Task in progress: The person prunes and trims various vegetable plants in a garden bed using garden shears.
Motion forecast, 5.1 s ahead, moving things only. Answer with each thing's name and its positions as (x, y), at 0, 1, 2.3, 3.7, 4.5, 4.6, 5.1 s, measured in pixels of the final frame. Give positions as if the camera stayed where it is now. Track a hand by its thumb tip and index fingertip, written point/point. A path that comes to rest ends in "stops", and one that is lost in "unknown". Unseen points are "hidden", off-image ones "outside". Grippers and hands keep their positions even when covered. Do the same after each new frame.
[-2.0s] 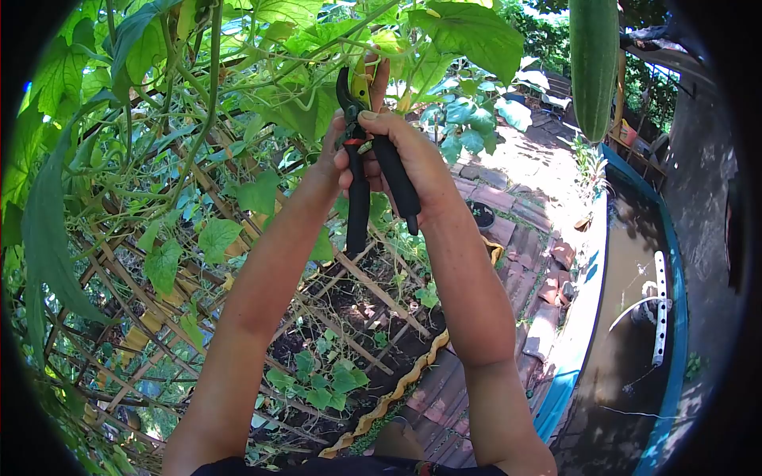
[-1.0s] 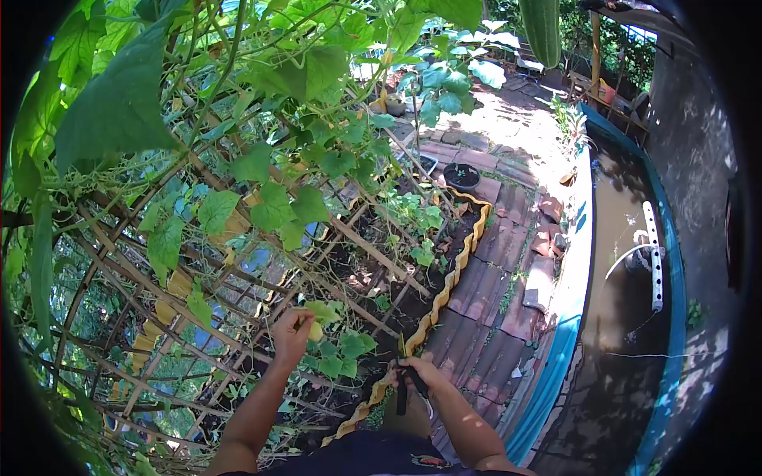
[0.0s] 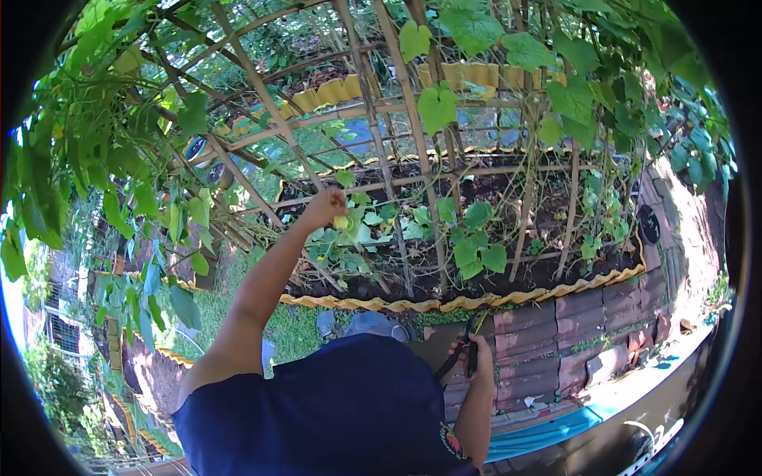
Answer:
black-handled garden shears: (468, 343) (442, 316) (487, 65) (575, 89) (519, 16) (518, 16) (528, 22)
pale green leaf with withered scraps: hidden hidden hidden (511, 51) (501, 44) stops
left hand: (346, 212)/(341, 204) (379, 143)/(386, 117) (421, 53)/(419, 35) (516, 47)/(516, 30) (500, 21)/(499, 10) (500, 22)/(499, 11) (496, 10)/(494, 5)
right hand: (472, 335)/(461, 337) (430, 318)/(442, 313) (454, 59)/(457, 52) (564, 91)/(581, 81) (525, 17)/(523, 11) (522, 17)/(520, 11) (528, 32)/(535, 19)

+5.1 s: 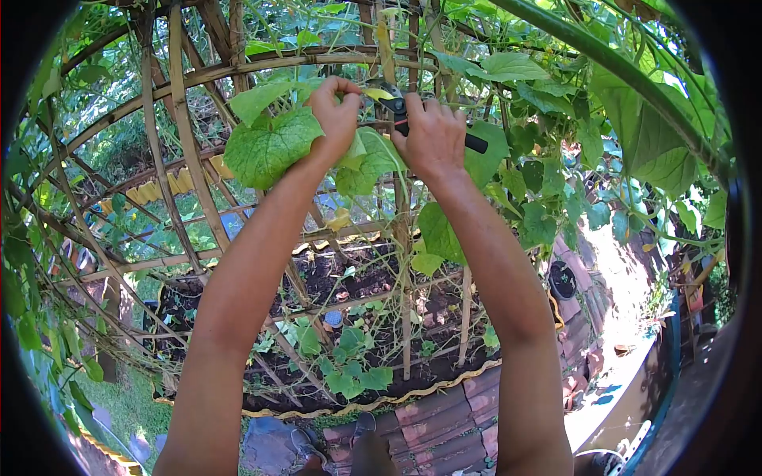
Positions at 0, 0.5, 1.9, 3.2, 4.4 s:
black-handled garden shears: (400, 112) (427, 84) (414, 66) (320, 445) (348, 427)
pale green leaf with withered scraps: (352, 148) (370, 70) (375, 122) (132, 285) hidden
left hand: (352, 97)/(352, 87) (387, 30)/(373, 27) (386, 61)/(378, 61) (127, 249)/(128, 252) (337, 240)/(339, 230)
right hand: (398, 129)/(413, 107) (419, 101)/(443, 83) (417, 73)/(429, 60) (308, 448)/(324, 444) (335, 431)/(351, 426)

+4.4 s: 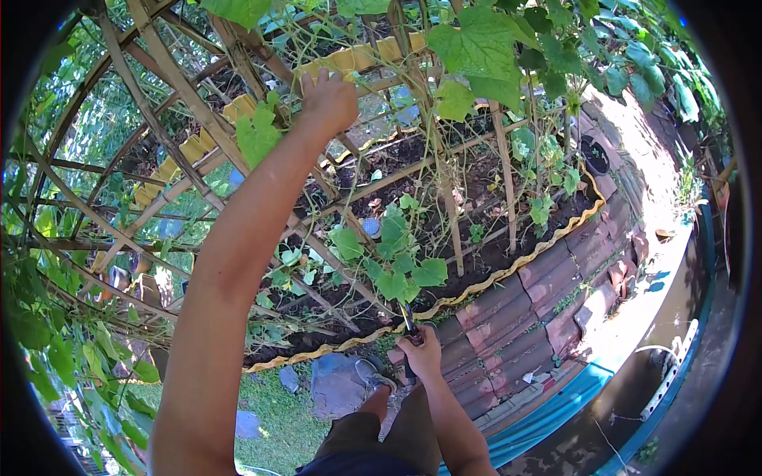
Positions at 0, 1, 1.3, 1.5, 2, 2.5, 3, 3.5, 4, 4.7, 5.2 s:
black-handled garden shears: (412, 332) (407, 221) (394, 190) (386, 179) (342, 138) (330, 95) (314, 87) (390, 164) (321, 109) (313, 91) (306, 92)
withered yellow leaf: hidden (340, 89) (330, 65) (312, 67) (284, 81) (258, 45) (246, 40) (99, 143) hidden hidden hidden
left hand: (347, 101)/(347, 93) (330, 88)/(334, 85) (323, 69)/(329, 63) (302, 72)/(301, 65) (276, 88)/(275, 84) (248, 54)/(248, 52) (235, 49)/(234, 44) (92, 155)/(90, 149) (228, 113)/(236, 93) (259, 112)/(270, 98) (271, 86)/(271, 83)
right hand: (398, 340)/(415, 331) (392, 234)/(409, 221) (381, 203)/(396, 191) (371, 182)/(385, 170) (342, 155)/(354, 129) (328, 114)/(345, 89) (313, 112)/(327, 86) (380, 179)/(401, 155) (330, 130)/(336, 103) (315, 103)/(316, 89) (317, 110)/(310, 90)

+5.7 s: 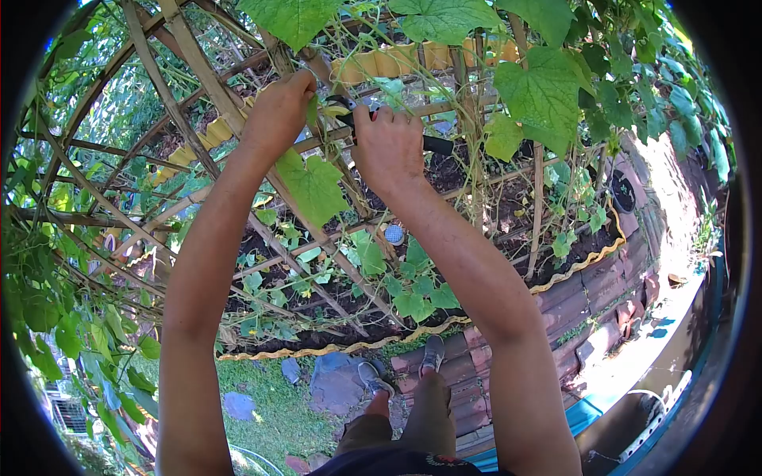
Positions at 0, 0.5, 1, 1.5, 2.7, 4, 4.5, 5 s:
black-handled garden shears: (357, 119) (356, 122) (381, 203) (356, 187) (402, 424) (448, 446) (452, 445) (428, 463)
small green leaf: (312, 112) (326, 84) (315, 189) (303, 199) hidden hidden hidden hidden
left hand: (307, 92)/(307, 88) (305, 73)/(308, 68) (301, 185)/(306, 159) (298, 187)/(296, 184) (246, 310)/(244, 285) (350, 449)/(353, 447) (363, 448)/(359, 445) (352, 448)/(355, 449)
right hand: (369, 132)/(371, 116) (362, 146)/(371, 124) (374, 194)/(372, 198) (364, 168)/(341, 183) (412, 419)/(395, 415) (451, 439)/(442, 438) (453, 439)/(448, 440) (419, 460)/(420, 454)

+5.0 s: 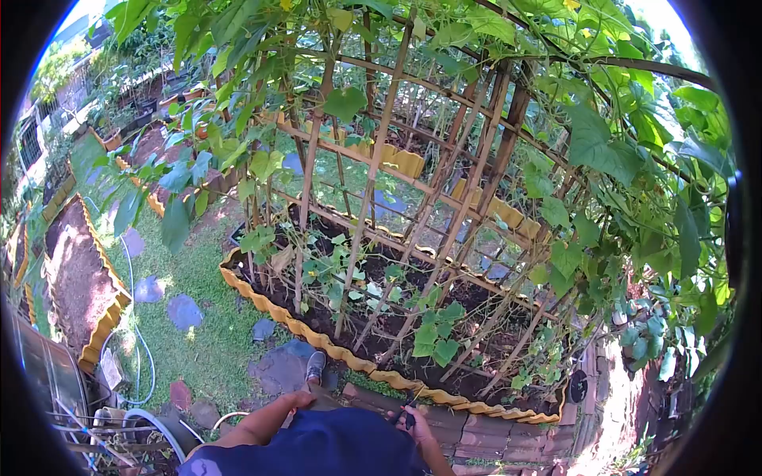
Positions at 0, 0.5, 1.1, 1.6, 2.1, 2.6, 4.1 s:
black-handled garden shears: (406, 416) (394, 355) (469, 147) (466, 79) (456, 59) hidden (465, 115)
small whitish leaf: (419, 27) (419, 27) (416, 26) (414, 23) (423, 31) (422, 34) (374, 47)
left hand: (319, 396)/(310, 403) (376, 147)/(380, 137) (427, 42)/(427, 36) (422, 32)/(412, 25) (422, 42)/(424, 41) (419, 45)/(421, 47) (380, 46)/(353, 24)
right hand: (407, 407)/(402, 409) (396, 343)/(393, 344) (460, 153)/(470, 146) (456, 86)/(466, 88) (446, 62)/(455, 60) (447, 54)/(456, 51) (456, 120)/(469, 112)

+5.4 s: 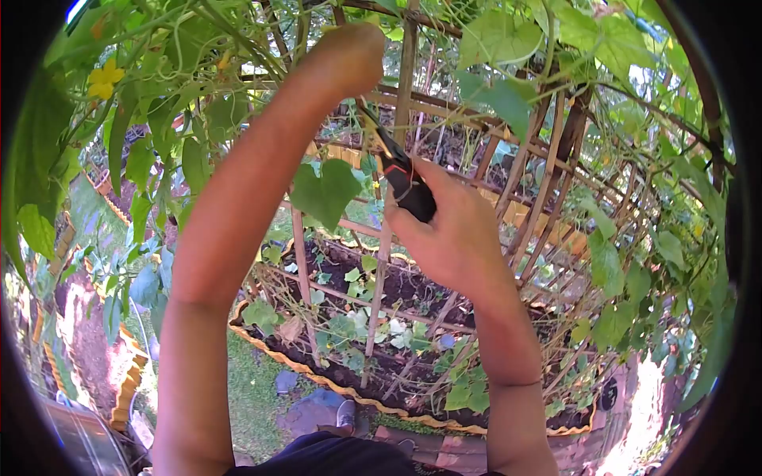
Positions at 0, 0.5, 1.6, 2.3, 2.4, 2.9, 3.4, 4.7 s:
black-handled garden shears: (399, 173) (344, 93) (310, 77) (427, 342) (429, 382) (435, 444) (412, 447) (377, 474)
broad pale yellow leaf: hidden (361, 32) (374, 33) (349, 341) (342, 369) (336, 240) hidden hidden
left hand: (356, 63)/(370, 41) (348, 43)/(362, 22) (349, 36)/(376, 13) (296, 359)/(320, 345) (317, 360)/(331, 353) (351, 262)/(336, 241) (305, 384)/(304, 369) (271, 475)/(267, 475)
right hand: (401, 208)/(416, 176) (340, 123)/(359, 119) (301, 106)/(324, 105) (418, 363)/(429, 335) (422, 397)/(432, 376) (428, 448)/(434, 440) (405, 449)/(411, 439) outside

